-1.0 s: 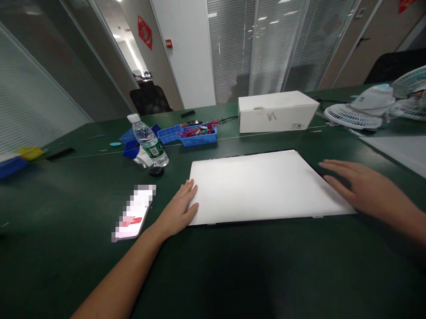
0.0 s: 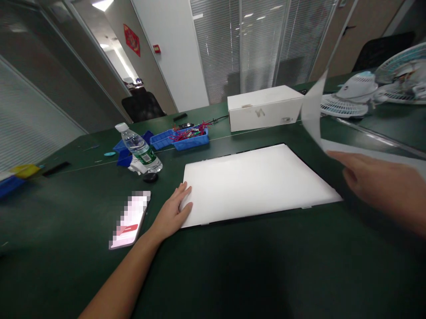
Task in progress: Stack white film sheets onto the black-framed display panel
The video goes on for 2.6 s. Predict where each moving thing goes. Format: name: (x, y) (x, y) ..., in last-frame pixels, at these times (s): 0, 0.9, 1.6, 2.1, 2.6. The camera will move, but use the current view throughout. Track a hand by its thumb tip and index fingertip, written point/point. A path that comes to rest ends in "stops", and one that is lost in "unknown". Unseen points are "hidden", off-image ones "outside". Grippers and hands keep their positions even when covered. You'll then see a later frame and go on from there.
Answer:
translucent white film sheet: hidden (247, 182) (256, 183) (251, 183) (251, 179)
left hand: (193, 203)/(191, 187) (178, 193)/(179, 182) (182, 198)/(178, 193) (184, 201)/(181, 201) (188, 204)/(181, 204)

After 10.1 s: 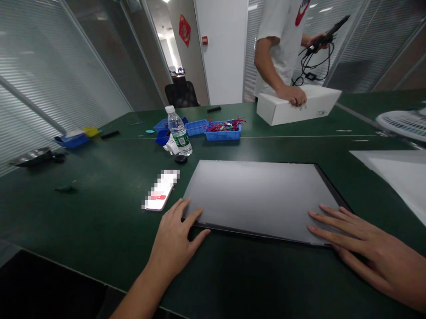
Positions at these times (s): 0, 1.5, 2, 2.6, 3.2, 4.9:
translucent white film sheet: (399, 177) hidden (323, 186) (264, 197) (256, 197) (258, 200)
translucent white film sheet: hidden outside outside outside outside (380, 160)
left hand: (203, 227)/(201, 208) (201, 230)/(199, 221) (197, 230)/(197, 220) (195, 226)/(189, 209) (195, 229)/(195, 222) (202, 224)/(186, 202)

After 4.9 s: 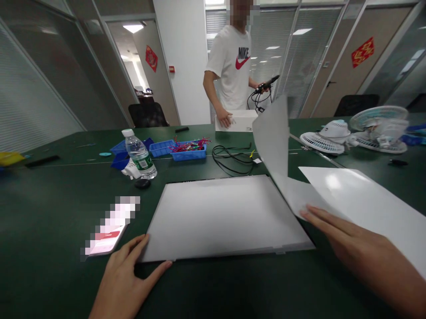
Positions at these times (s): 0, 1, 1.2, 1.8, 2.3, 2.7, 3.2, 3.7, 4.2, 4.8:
translucent white film sheet: (290, 173) (222, 215) (224, 214) (225, 215) (225, 215) (225, 215) (225, 215) hidden hidden hidden
glossy white sheet: (373, 202) (373, 202) (373, 202) (373, 202) (280, 206) (249, 208) (227, 209) (222, 213) (222, 214) (226, 214)
left hand: (164, 257)/(146, 235) (160, 258)/(149, 236) (158, 258)/(151, 240) (157, 259)/(152, 246) (157, 258)/(152, 245) (157, 259)/(152, 246) (156, 258)/(150, 243) (156, 258)/(145, 239) (156, 258)/(147, 243) (161, 254)/(143, 234)
right hand: (332, 236)/(305, 216) (273, 254)/(255, 241) (272, 251)/(255, 240) unknown

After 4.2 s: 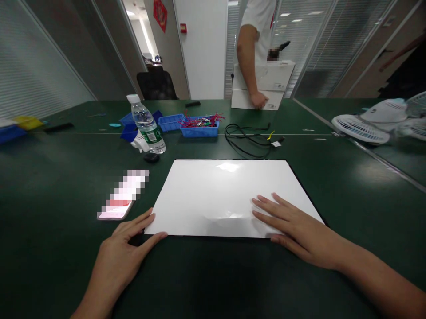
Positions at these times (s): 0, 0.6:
left hand: (164, 231)/(156, 215) (168, 228)/(152, 207)
right hand: (275, 236)/(255, 214) (299, 189)/(302, 182)

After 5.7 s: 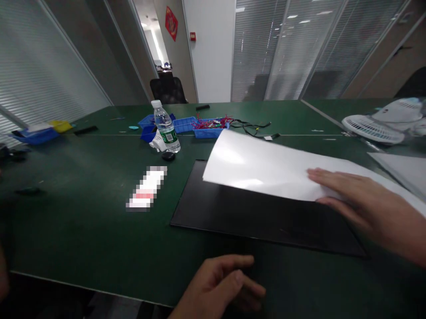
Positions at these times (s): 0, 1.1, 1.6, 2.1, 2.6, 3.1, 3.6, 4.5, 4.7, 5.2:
translucent white film sheet: hidden hidden hidden hidden hidden (395, 152) (395, 152) (395, 152) (395, 152) (401, 146)
translucent white film sheet: (406, 170) (406, 170) (406, 170) (406, 170) (387, 143) (281, 180) (261, 181) (257, 182) stops
glossy white sheet: (293, 173) (253, 193) (251, 181) (251, 181) (251, 181) (251, 181) hidden hidden hidden hidden
left hand: (245, 266)/(247, 261) (191, 225)/(190, 210) (195, 182)/(184, 184) (196, 178)/(184, 168) (195, 176)/(193, 170) (191, 166)/(193, 171) (200, 176)/(195, 172) (198, 176)/(197, 174) stops
right hand: (315, 201)/(300, 179) (267, 234)/(250, 208) (319, 167)/(325, 153) unknown

